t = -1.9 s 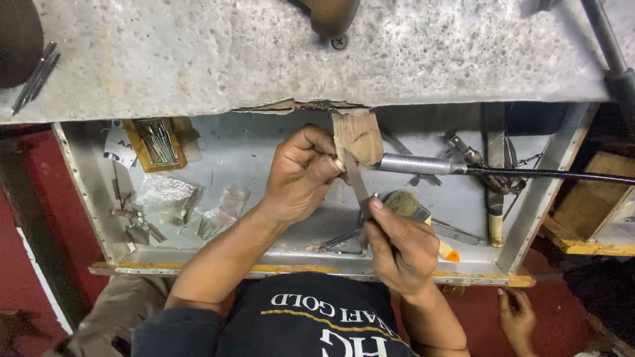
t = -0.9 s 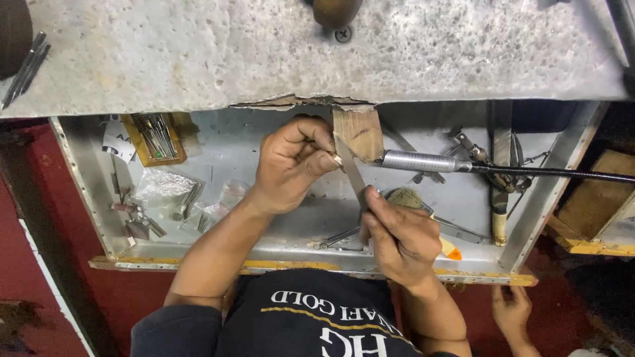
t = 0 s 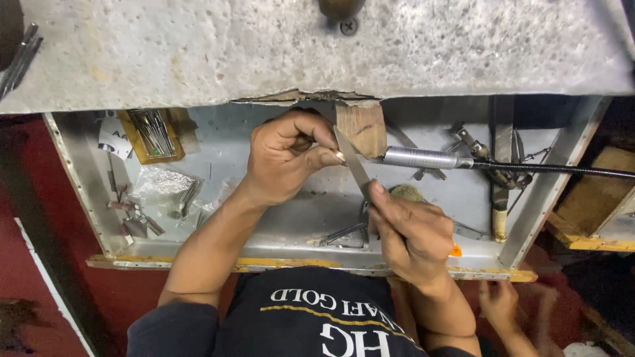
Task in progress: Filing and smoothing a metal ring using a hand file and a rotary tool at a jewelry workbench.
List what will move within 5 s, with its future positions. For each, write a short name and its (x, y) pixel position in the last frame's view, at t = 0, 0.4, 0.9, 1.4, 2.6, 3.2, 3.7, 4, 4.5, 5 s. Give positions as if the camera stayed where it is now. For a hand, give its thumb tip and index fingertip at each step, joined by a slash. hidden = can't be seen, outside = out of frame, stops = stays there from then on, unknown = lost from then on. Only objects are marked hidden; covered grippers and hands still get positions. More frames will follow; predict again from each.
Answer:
small gold ring: (339, 156) (339, 155) (339, 155) (339, 156) (339, 154) (339, 154) (339, 154) (335, 150) (352, 190) (371, 234)
flat metal hand file: (355, 168) (356, 170) (353, 166) (358, 174) (359, 175) (357, 174) (357, 175) (349, 157) (396, 182) (405, 196)
left hand: (340, 153)/(332, 144) (341, 152)/(332, 142) (339, 151)/(331, 142) (341, 154)/(331, 143) (337, 146)/(329, 139) (339, 151)/(329, 141) (341, 152)/(329, 144) (340, 147)/(327, 139) (359, 232)/(357, 202) (368, 248)/(368, 228)
right hand: (372, 206)/(368, 189) (372, 207)/(368, 190) (374, 205)/(367, 184) (378, 216)/(373, 197) (373, 213)/(370, 194) (374, 213)/(369, 195) (371, 210)/(367, 191) (385, 205)/(374, 186) (356, 227)/(387, 185) (379, 235)/(379, 226)

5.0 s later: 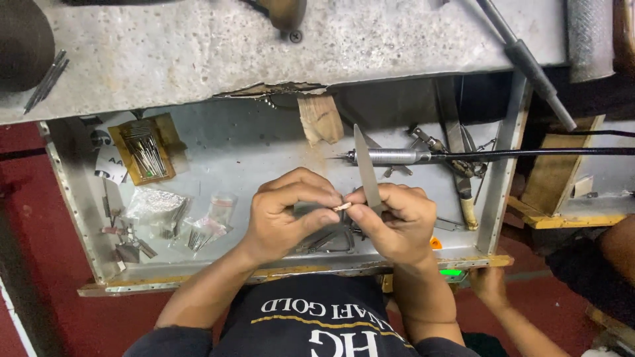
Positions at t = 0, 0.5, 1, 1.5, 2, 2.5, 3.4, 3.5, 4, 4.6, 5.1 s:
small gold ring: (342, 206) (339, 211) (338, 210) (309, 143) (312, 142) (305, 141) (308, 144) (304, 141) (306, 143) hidden hidden
flat metal hand file: (366, 171) (399, 199) (394, 194) (345, 169) (334, 171) (319, 150) (324, 154) (317, 145) (318, 145) (309, 145) (308, 142)
left hand: (340, 216)/(339, 201) (332, 208)/(337, 217) (334, 214)/(339, 211) (301, 145)/(303, 135) (307, 142)/(305, 139) (305, 142)/(302, 139) (304, 143)/(300, 140) (300, 141)/(296, 140) (303, 142)/(300, 139) (301, 137)/(296, 138) (297, 143)/(295, 140)
right hand: (349, 206)/(349, 201) (343, 215)/(353, 210) (339, 215)/(347, 202) (354, 206)/(356, 186) (343, 208)/(343, 190) (342, 192)/(336, 172) (346, 197)/(339, 177) (350, 189)/(336, 169) (348, 188)/(336, 168) (348, 187)/(330, 170) (340, 187)/(328, 170)

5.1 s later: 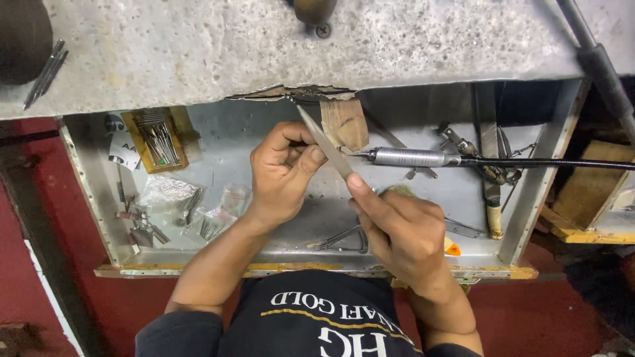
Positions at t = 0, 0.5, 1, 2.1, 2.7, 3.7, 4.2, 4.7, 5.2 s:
small gold ring: hidden hidden hidden (329, 153) (317, 188) (317, 296) (293, 291) (310, 150) (310, 144)
flat metal hand file: (328, 148) (319, 149) (320, 151) (356, 174) (396, 208) hidden hidden (379, 220) hidden
silver rotary tool handpiece: (410, 158) (410, 158) (410, 158) (410, 158) (410, 158) (406, 167) (435, 186) (468, 264) (385, 237)
left hand: (315, 147)/(314, 143) (321, 148)/(319, 143) (324, 148)/(323, 147) (328, 159)/(326, 156) (320, 210)/(308, 193) (328, 298)/(280, 265) (309, 298)/(284, 289) (308, 150)/(305, 141) (314, 141)/(313, 133)
right hand: (359, 198)/(349, 181) (362, 197)/(340, 181) (362, 199)/(347, 183) (380, 217)/(384, 206) (414, 235)/(423, 225) (401, 185)/(414, 158) (420, 196)/(433, 173) (484, 293)/(462, 274) (343, 234)/(372, 196)

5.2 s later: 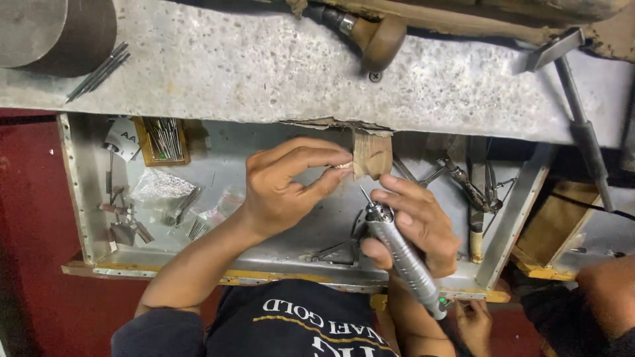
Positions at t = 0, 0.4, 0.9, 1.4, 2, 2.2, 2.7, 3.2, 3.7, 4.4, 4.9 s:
silver rotary tool handpiece: (404, 258) (398, 248) (390, 247) (393, 243) (394, 242) (397, 244) (401, 242) (397, 240) stops
right hand: (357, 250)/(392, 218) (364, 245)/(394, 218) (363, 237)/(402, 219) (372, 238)/(404, 216) (365, 237)/(393, 217) (368, 236)/(395, 217) (373, 234)/(399, 211) (370, 233)/(396, 212) (366, 235)/(393, 213) stops

